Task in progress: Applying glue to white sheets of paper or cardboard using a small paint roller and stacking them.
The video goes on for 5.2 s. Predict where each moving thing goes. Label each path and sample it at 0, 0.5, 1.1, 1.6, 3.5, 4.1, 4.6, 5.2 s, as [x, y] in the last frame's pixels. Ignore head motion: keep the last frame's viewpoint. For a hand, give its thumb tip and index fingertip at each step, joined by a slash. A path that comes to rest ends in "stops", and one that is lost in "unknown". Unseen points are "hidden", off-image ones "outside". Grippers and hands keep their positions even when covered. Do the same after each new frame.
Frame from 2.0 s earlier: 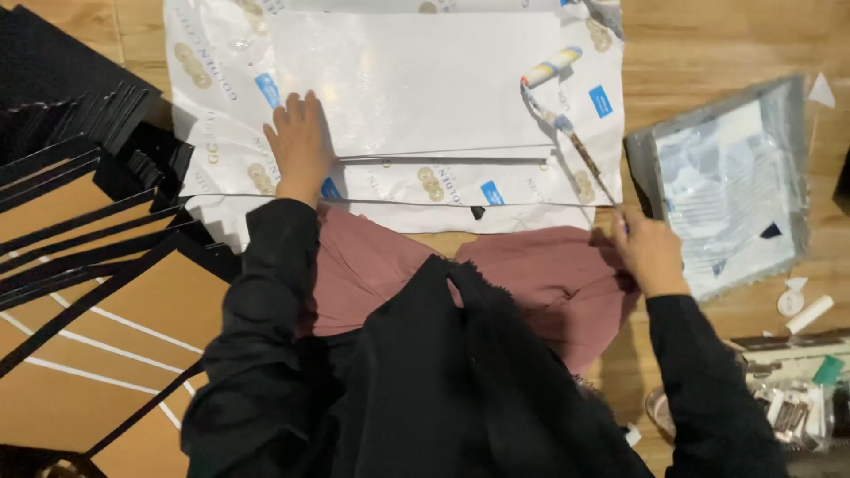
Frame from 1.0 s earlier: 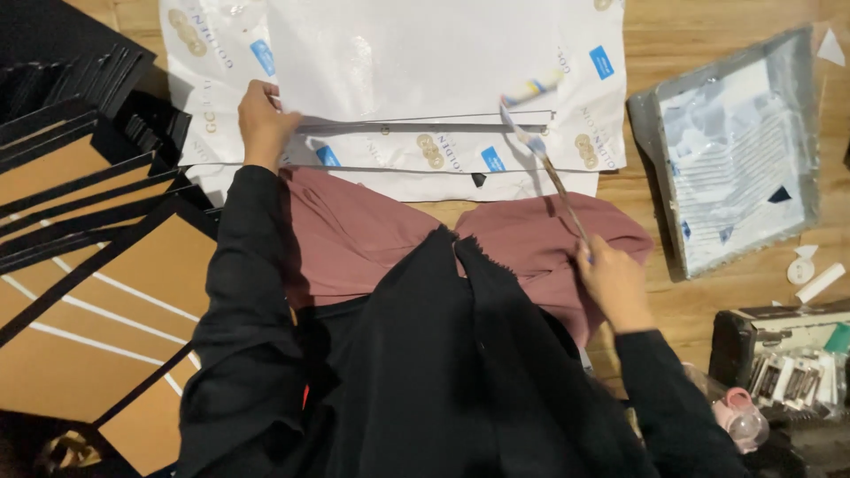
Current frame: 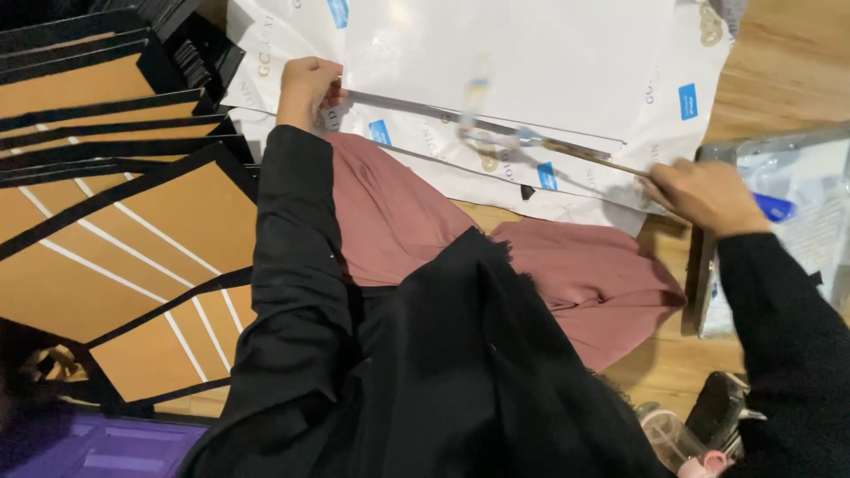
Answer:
small paint roller with blue handle: [584, 153] [613, 159] [618, 135] [525, 40] [737, 105] [762, 317] [827, 292] [545, 101]
white paper sheet: [498, 56] [499, 42] [452, 5] outside hidden outside outside hidden
white paper sheet: hidden hidden [498, 32] [498, 32] [498, 32] [498, 32] [498, 32] [509, 45]
left hand: [336, 70]/[341, 73] [330, 73]/[330, 73] [350, 48]/[278, 24] [342, 62]/[323, 57] outside [436, 84]/[403, 17] [398, 93]/[340, 31] [341, 66]/[349, 62]
right hand: [642, 188]/[667, 182] [676, 195]/[698, 193] [679, 174]/[697, 180] [576, 76]/[596, 81] [710, 194]/[695, 202] [755, 370]/[768, 334] [814, 351]/[826, 320] [636, 144]/[581, 113]

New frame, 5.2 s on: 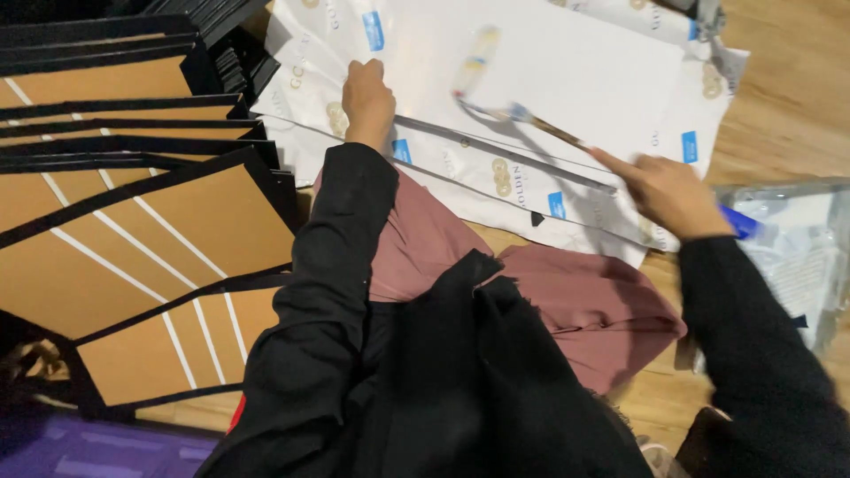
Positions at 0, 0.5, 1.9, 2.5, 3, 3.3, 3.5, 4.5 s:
small paint roller with blue handle: [564, 137] [527, 113] [555, 79] [543, 76] [663, 187] [652, 147] [652, 171] [620, 162]
white paper sheet: [529, 82] [543, 75] [528, 73] [528, 65] [523, 67] [527, 62] [520, 64] [530, 65]
left hand: [372, 88]/[380, 84] [378, 82]/[378, 77] [367, 97]/[372, 77] [369, 92]/[370, 72] [380, 91]/[371, 69] [376, 88]/[372, 71] [372, 85]/[369, 69] [373, 89]/[375, 73]
right hand: [648, 184]/[599, 151] [608, 138]/[560, 119] [611, 135]/[585, 97] [585, 120]/[564, 87] [681, 246]/[677, 203] [656, 203]/[659, 169] [656, 217]/[658, 184] [632, 219]/[624, 192]

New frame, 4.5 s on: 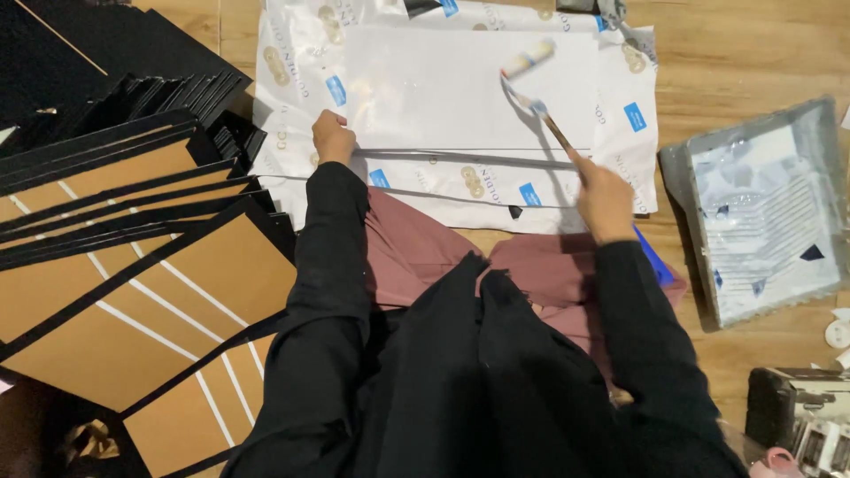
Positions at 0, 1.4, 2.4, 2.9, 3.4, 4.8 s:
small paint roller with blue handle: [559, 137] [415, 90] [438, 163] [471, 194] [487, 212] [560, 226]
left hand: [343, 138]/[342, 125] [342, 143]/[331, 128] [276, 113]/[285, 121] [301, 113]/[300, 114] [313, 118]/[315, 120] [345, 129]/[341, 127]
right hand: [587, 182]/[572, 161] [457, 110]/[437, 101] [481, 185]/[448, 167] [520, 226]/[485, 201] [525, 242]/[500, 219] [582, 269]/[568, 241]

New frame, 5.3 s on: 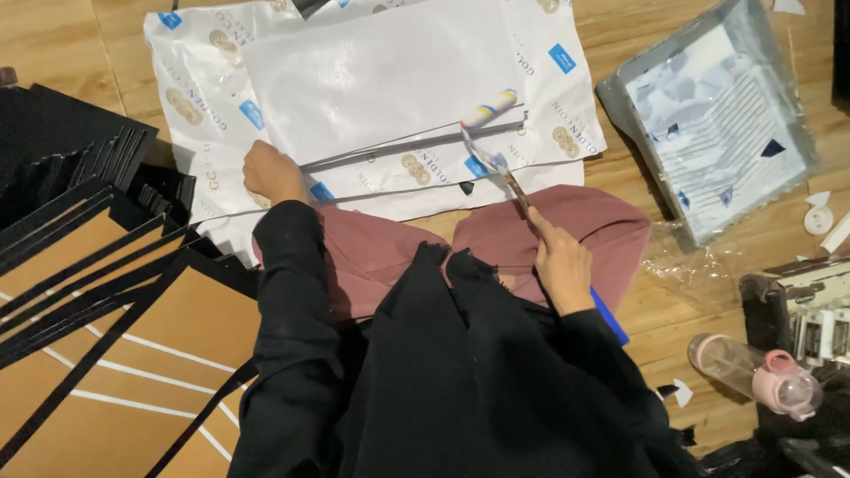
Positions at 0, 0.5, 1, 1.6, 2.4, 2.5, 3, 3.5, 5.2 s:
small paint roller with blue handle: [515, 190] [509, 133] [502, 110] [497, 124] [522, 162] [522, 160] [516, 149] [521, 154] [560, 158]
left hand: [274, 163]/[273, 159] [279, 176]/[284, 172] [284, 171]/[283, 164] [314, 172]/[287, 137] [297, 163]/[275, 125] [295, 148]/[254, 108] [280, 91]/[246, 79] [253, 71]/[249, 72] unknown
right hand: [542, 234]/[527, 210] [526, 177]/[517, 151] [520, 154]/[511, 129] [516, 171]/[508, 149] [544, 202]/[536, 183] [543, 200]/[535, 181] [537, 191]/[530, 170] [539, 195]/[531, 176] [569, 203]/[568, 172]

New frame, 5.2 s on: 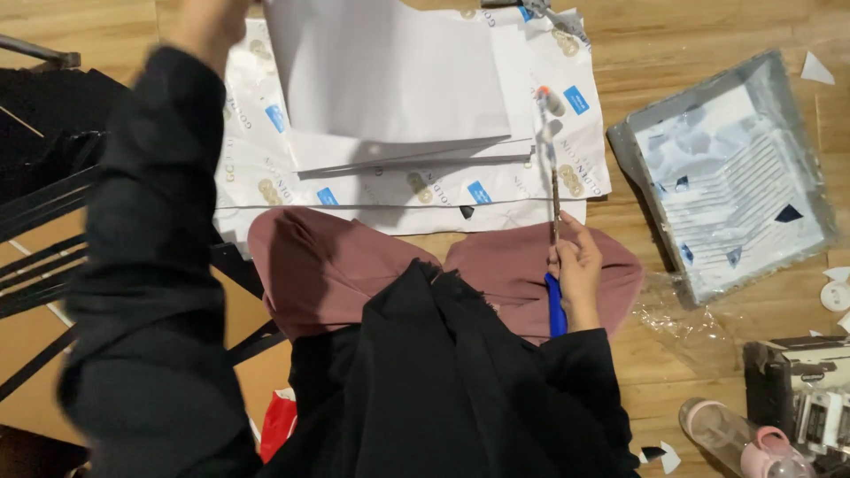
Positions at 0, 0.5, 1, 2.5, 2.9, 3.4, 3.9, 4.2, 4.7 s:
small paint roller with blue handle: [554, 199] [558, 187] [545, 154] [655, 97] [662, 106] [697, 176] [776, 220] [721, 216] [746, 238]
white paper sheet: [398, 149] [398, 149] [398, 149] [398, 149] [398, 149] [398, 149] [398, 149] [406, 104] [413, 111]
right hand: [558, 244]/[561, 213] [555, 234]/[561, 205] [546, 209]/[553, 184] [612, 140]/[632, 126] [622, 148]/[641, 135] [681, 183]/[725, 164] [792, 272]/[782, 237] [742, 254]/[727, 229] [780, 277]/[767, 251]

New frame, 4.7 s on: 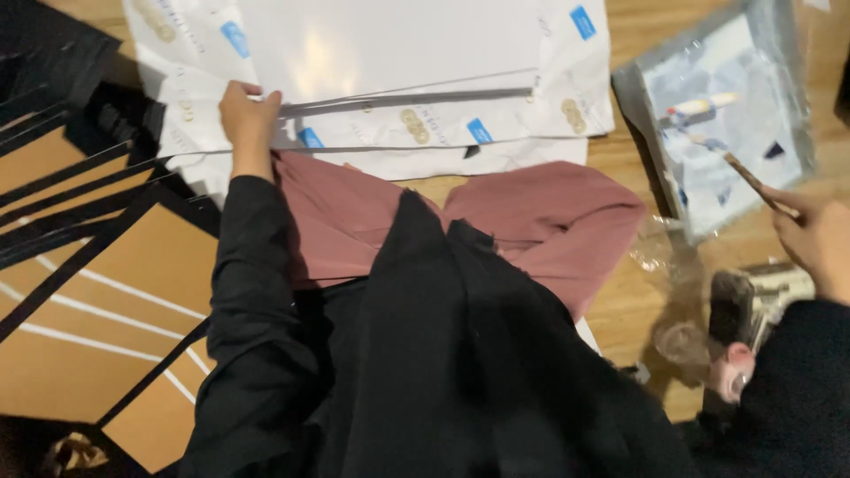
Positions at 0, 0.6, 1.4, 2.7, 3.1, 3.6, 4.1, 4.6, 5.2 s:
small paint roller with blue handle: [746, 177] [405, 75] [462, 70] [375, 12] [511, 57] [498, 34] [512, 32] [515, 23] [425, 82]
white paper sheet: [398, 33] [380, 11] [370, 9] outside [388, 3] [395, 10] [391, 20] [387, 14] [384, 18]
left hand: [274, 97]/[258, 96] [261, 112]/[266, 114] [230, 90]/[210, 93] [278, 114]/[275, 117] [270, 106]/[277, 108] [268, 106]/[273, 110] [267, 114]/[263, 112] stops
right hand: [775, 214]/[764, 190] [467, 87]/[434, 73] [518, 76]/[477, 63] [424, 38]/[400, 22] [555, 94]/[540, 76] [530, 83]/[517, 62] [529, 87]/[521, 68] [534, 80]/[529, 61] [481, 105]/[459, 94]

